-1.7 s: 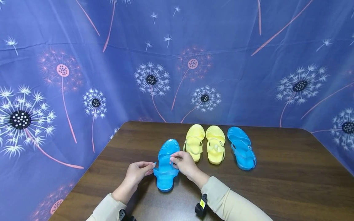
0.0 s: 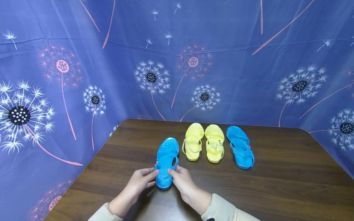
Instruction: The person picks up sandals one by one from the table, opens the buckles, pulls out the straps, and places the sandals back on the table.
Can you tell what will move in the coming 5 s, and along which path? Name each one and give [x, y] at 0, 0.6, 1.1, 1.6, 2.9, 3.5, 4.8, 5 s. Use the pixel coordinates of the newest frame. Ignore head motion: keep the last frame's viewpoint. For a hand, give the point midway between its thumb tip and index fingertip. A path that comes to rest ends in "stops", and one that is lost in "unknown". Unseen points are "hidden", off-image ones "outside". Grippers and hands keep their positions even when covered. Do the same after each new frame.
blue sandal: [166, 163] [166, 162] [166, 161] [166, 159] [168, 151] [169, 147] [171, 140] [171, 140]
left hand: [159, 172] [160, 174] [161, 173] [163, 169] [164, 161] [165, 156] [168, 148] [168, 147]
right hand: [175, 169] [174, 171] [174, 170] [174, 167] [174, 159] [176, 155] [178, 147] [178, 146]

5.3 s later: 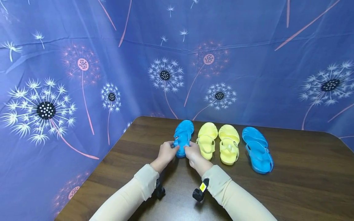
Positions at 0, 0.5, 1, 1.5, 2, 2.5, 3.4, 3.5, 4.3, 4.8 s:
left hand: [180, 145] [179, 144] [188, 132] [197, 134] [202, 137] [204, 144] [205, 147] [205, 147] [205, 150] unknown
right hand: [190, 145] [191, 144] [196, 133] [205, 132] [212, 133] [218, 140] [216, 145] [217, 145] [217, 148] [216, 148]

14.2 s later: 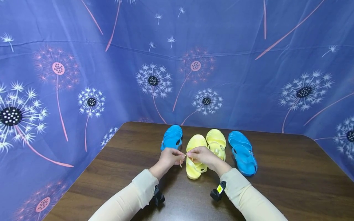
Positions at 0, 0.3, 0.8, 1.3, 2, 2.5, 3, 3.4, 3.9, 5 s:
left hand: [188, 158] [190, 158] [188, 160] [189, 161] [188, 165] [190, 166] [191, 161] stops

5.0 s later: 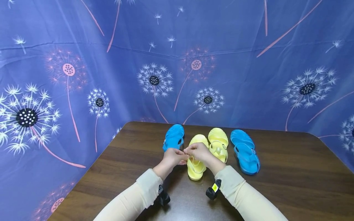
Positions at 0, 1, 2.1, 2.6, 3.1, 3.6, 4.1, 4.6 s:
right hand: [188, 152] [193, 154] [193, 160] [191, 157] [192, 156] stops

